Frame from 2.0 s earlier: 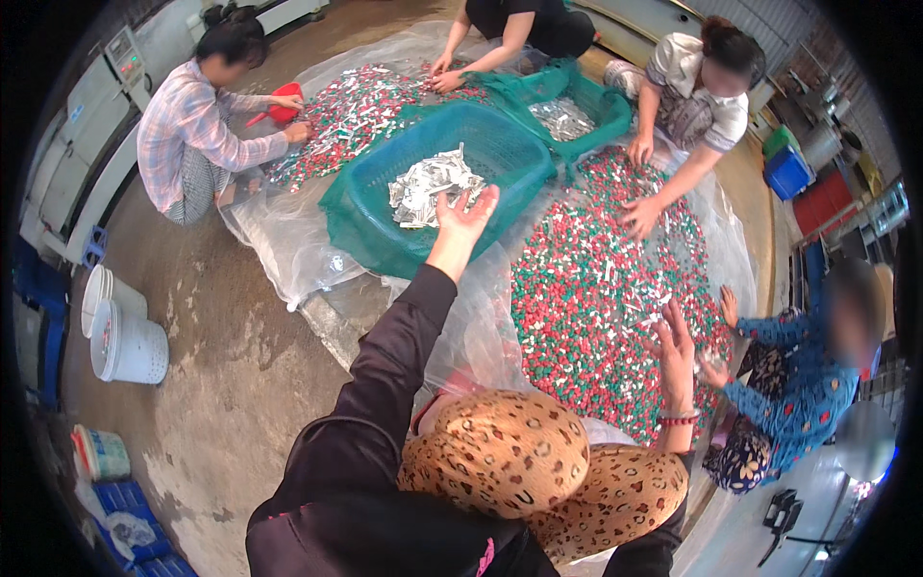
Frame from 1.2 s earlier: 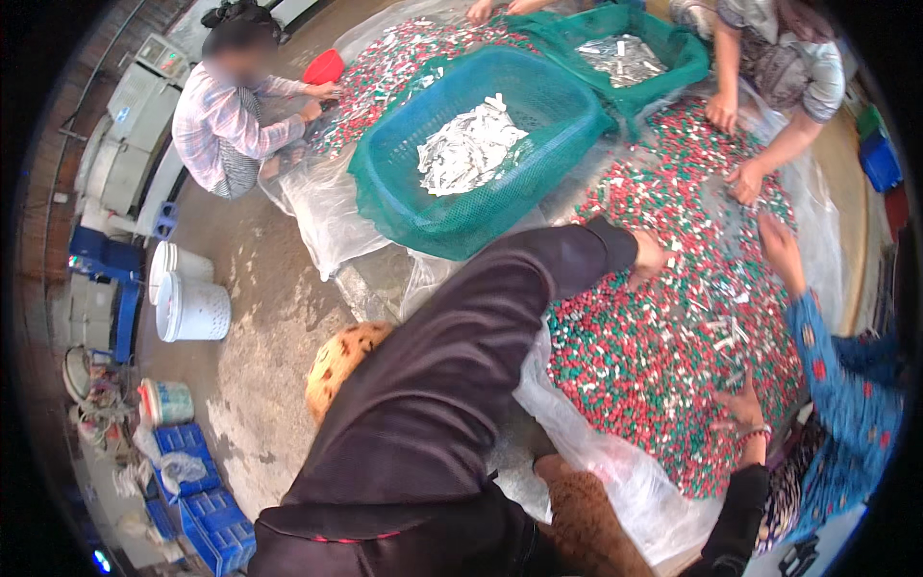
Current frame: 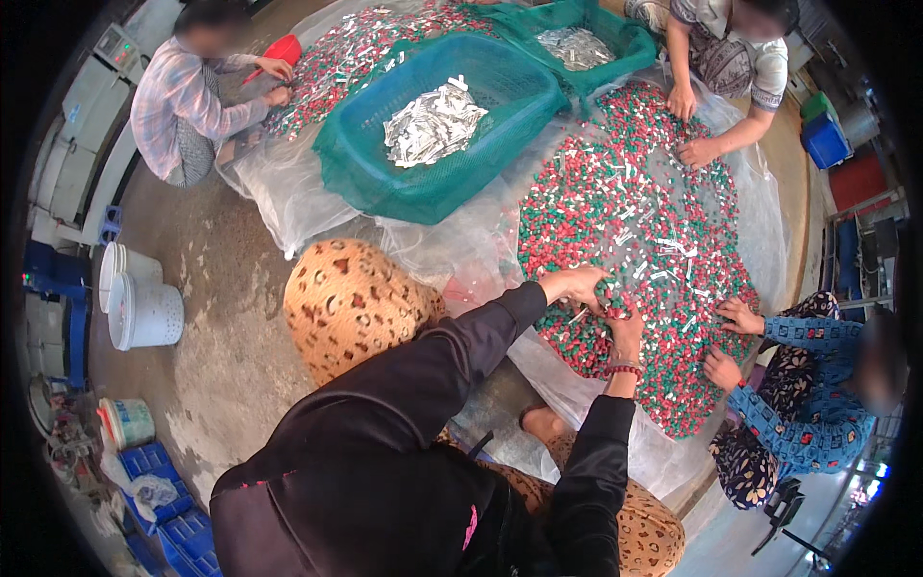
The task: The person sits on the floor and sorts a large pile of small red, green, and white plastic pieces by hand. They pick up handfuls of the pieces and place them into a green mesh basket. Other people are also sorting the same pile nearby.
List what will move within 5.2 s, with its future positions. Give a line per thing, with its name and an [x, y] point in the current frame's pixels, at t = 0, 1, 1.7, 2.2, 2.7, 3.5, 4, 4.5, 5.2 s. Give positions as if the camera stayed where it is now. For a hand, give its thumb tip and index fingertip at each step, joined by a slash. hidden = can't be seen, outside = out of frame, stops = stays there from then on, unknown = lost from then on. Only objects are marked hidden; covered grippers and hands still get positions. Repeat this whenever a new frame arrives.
bunch of silvery white strips: hidden hidden [579, 282] [553, 277] [563, 248] [526, 263] [559, 250] [494, 252] [554, 252]
bunch of silvery white strips: hidden hidden hidden [637, 353] [594, 313] [610, 327] [607, 312] [629, 323] [668, 342]
left hand: [589, 312]/[602, 280] [571, 283]/[562, 278] [589, 285]/[598, 278] [555, 285]/[546, 263] [570, 243]/[565, 253] [522, 280]/[532, 268] [571, 237]/[569, 247] [533, 217]/[535, 221] [572, 248]/[570, 255]
right hand: [603, 308]/[608, 297] [630, 310]/[630, 305] [599, 326]/[605, 333] [654, 341]/[648, 328] [584, 303]/[588, 312] [630, 313]/[619, 304] [619, 311]/[612, 303] [564, 347]/[569, 343] [679, 339]/[684, 321]

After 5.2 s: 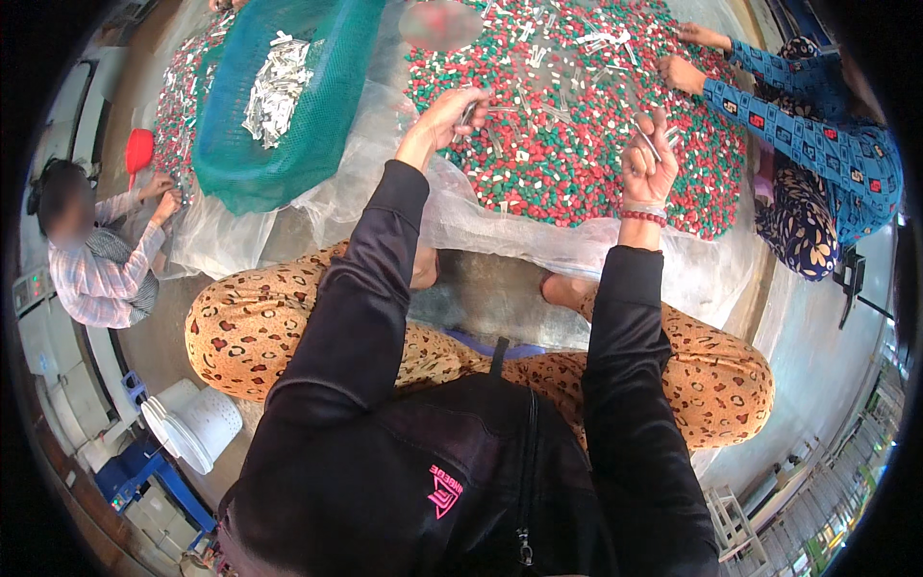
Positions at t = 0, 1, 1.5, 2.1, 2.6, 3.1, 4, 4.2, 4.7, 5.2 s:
bunch of silvery white strips: [470, 113] [470, 79] [489, 112] [539, 165] hidden hidden hidden hidden hidden hidden
bunch of silvery white strips: [650, 143] [543, 127] [575, 150] [546, 161] hidden hidden hidden hidden hidden hidden
bunch of silvery white strips: hidden hidden hidden hidden hidden hidden [535, 135] [540, 134] [556, 93] [539, 104]
left hand: [485, 97]/[489, 105] [491, 61]/[484, 72] [500, 126]/[483, 111] [526, 133]/[550, 151] [267, 15]/outside [443, 117]/[452, 106] [536, 128]/[520, 129] [547, 122]/[538, 132] [567, 97]/[563, 94] [529, 132]/[527, 132]
right hand: [662, 133]/[656, 110] [532, 129]/[540, 132] [586, 131]/[575, 128] [533, 145]/[548, 126] [612, 72]/[631, 51] [520, 131]/[540, 123] [578, 156]/[578, 144] [586, 158]/[584, 150] [590, 132]/[585, 130] [545, 124]/[550, 125]

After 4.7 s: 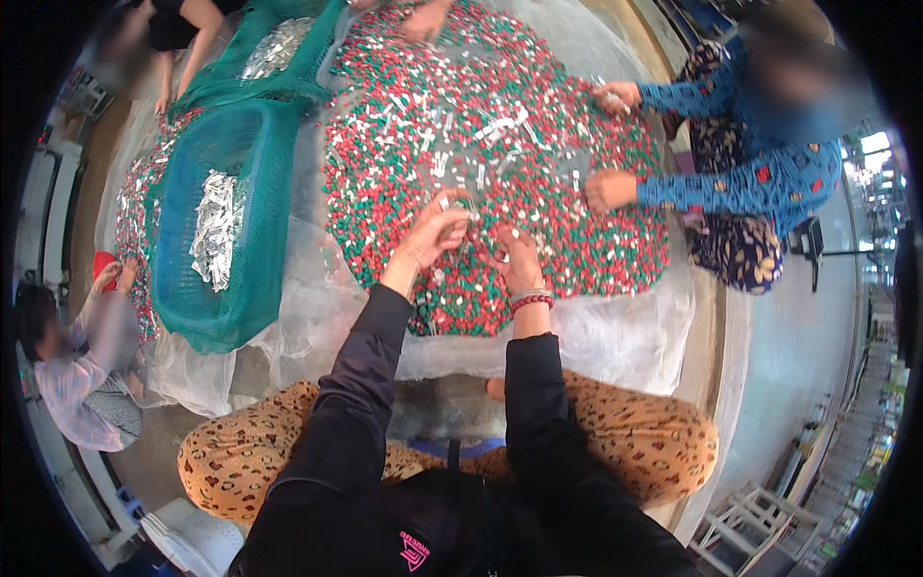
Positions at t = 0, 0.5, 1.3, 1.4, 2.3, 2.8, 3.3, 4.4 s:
bunch of silvery white strips: [459, 208] [450, 217] [439, 227] [445, 236] hidden hidden [432, 210] hidden
few thin silvery strips: [503, 248] hidden hidden hidden hidden hidden [545, 275] hidden
left hand: [468, 211]/[466, 207] [445, 246]/[445, 245] [450, 233]/[440, 224] [452, 238]/[444, 232] [480, 239]/[458, 228] [427, 242]/[422, 244] [428, 222]/[427, 210] [410, 252]/[421, 238]
right hand: [504, 230]/[500, 227] [465, 225]/[471, 224] [488, 243]/[468, 245] [491, 243]/[473, 245] [481, 252]/[480, 251] [489, 257]/[492, 255] [534, 259]/[539, 259] [426, 262]/[438, 245]

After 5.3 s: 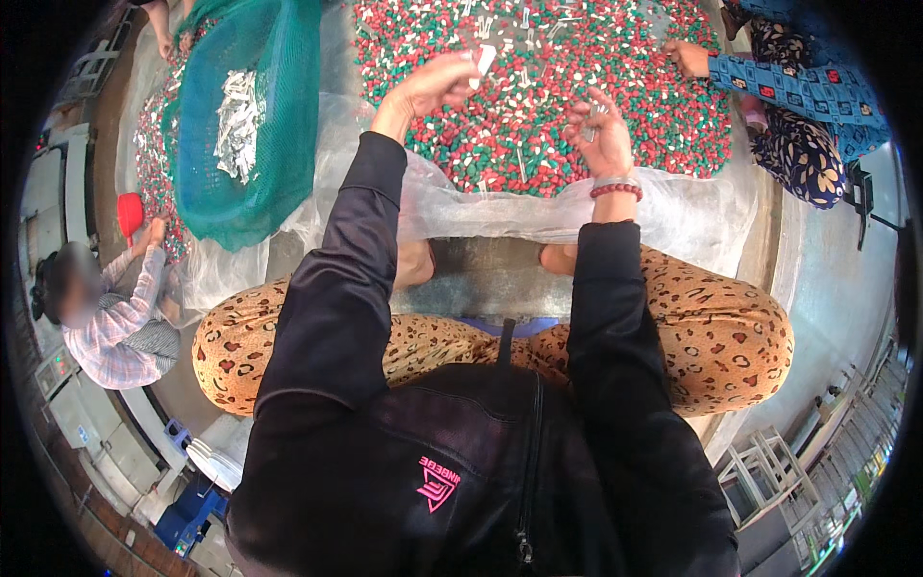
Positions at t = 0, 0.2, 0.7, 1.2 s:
bunch of silvery white strips: [480, 63] [463, 67] [514, 72] [454, 60]
few thin silvery strips: [594, 113] [554, 143] [564, 127] [552, 74]
left hand: [479, 79]/[482, 82] [468, 58]/[485, 57] [511, 74]/[524, 72] [463, 68]/[459, 66]
right hand: [586, 111]/[584, 96] [528, 146]/[546, 149] [556, 117]/[549, 129] [548, 77]/[564, 80]

